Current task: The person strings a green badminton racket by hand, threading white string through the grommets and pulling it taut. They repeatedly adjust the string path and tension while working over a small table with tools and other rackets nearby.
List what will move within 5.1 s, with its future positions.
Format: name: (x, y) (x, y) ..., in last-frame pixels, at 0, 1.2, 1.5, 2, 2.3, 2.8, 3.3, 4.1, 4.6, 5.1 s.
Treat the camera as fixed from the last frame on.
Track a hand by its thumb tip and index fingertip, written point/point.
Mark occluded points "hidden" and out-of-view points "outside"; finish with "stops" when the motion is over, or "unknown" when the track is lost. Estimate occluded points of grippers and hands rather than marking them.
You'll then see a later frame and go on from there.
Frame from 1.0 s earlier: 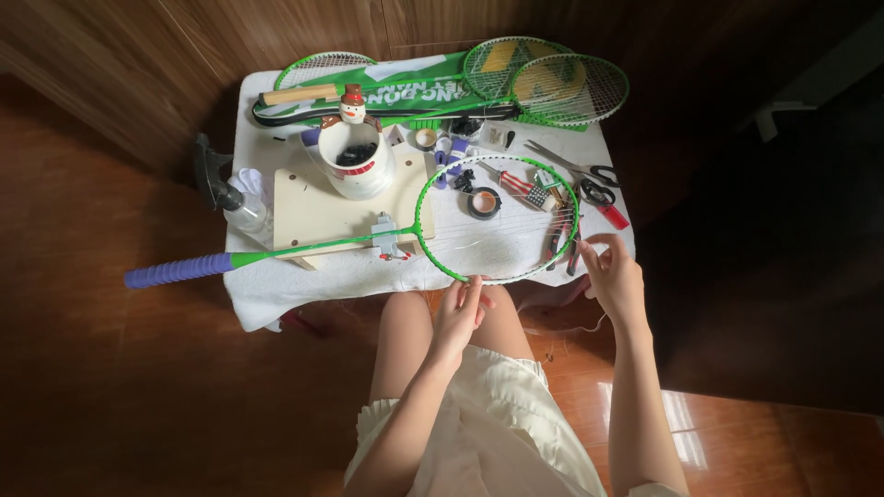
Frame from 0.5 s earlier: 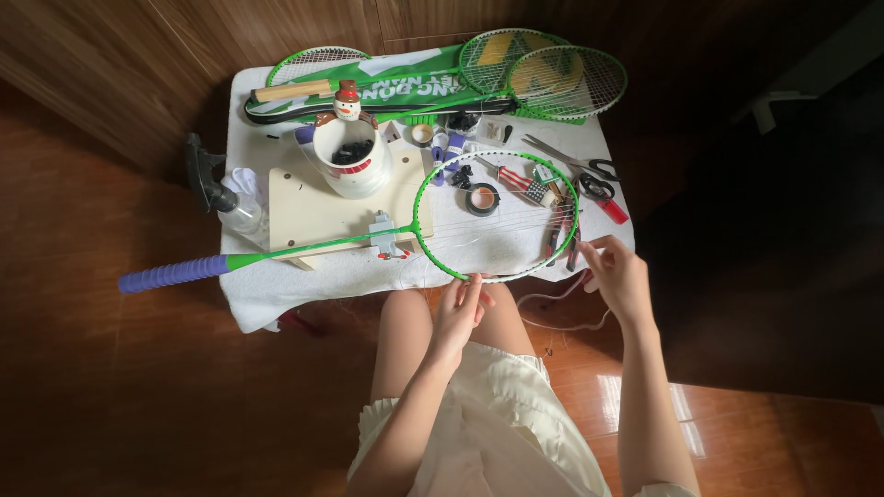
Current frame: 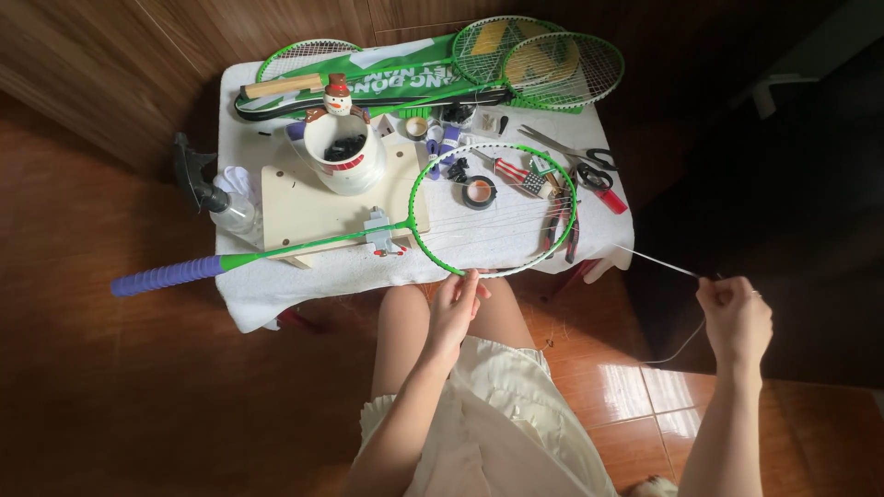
white racket string: (677, 269) (565, 279) (563, 281) (563, 281) (563, 281) (567, 300) (630, 300) (616, 297) (327, 309) (364, 343)
left hand: (476, 271)/(488, 277) (488, 298)/(505, 304) (481, 297)/(496, 304) (479, 296)/(494, 304) (478, 298)/(493, 306) (474, 300)/(489, 308) (459, 299)/(473, 304) (429, 270)/(440, 268) (254, 352)/(261, 340) (136, 470)/(138, 466)
right hand: (704, 281)/(718, 294) (578, 241)/(580, 243) (576, 242)/(581, 243) (576, 242)/(581, 241) (575, 241)/(579, 241) (559, 231)/(561, 224) (484, 250)/(471, 248) (445, 253)/(440, 247) (510, 288)/(512, 281) (541, 281)/(538, 276)

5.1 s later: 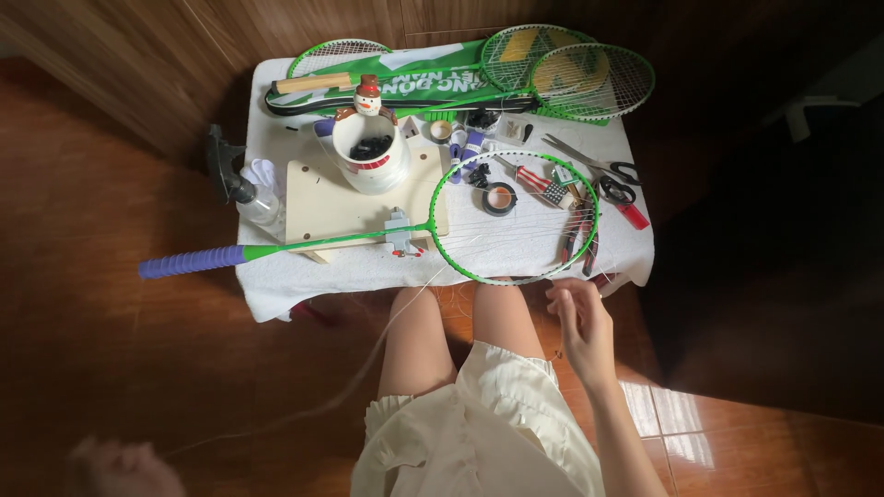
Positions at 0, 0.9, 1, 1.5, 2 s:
white racket string: (380, 345) (353, 307) (359, 315) (305, 318) hidden
left hand: (153, 455)/(156, 452) (324, 323)/(330, 320) (322, 334)/(326, 333) (252, 335)/(262, 332) (369, 325)/(374, 305)
right hand: (561, 293)/(558, 287) (551, 296)/(550, 286) (558, 286)/(550, 278) (553, 269)/(539, 277) (524, 318)/(522, 317)

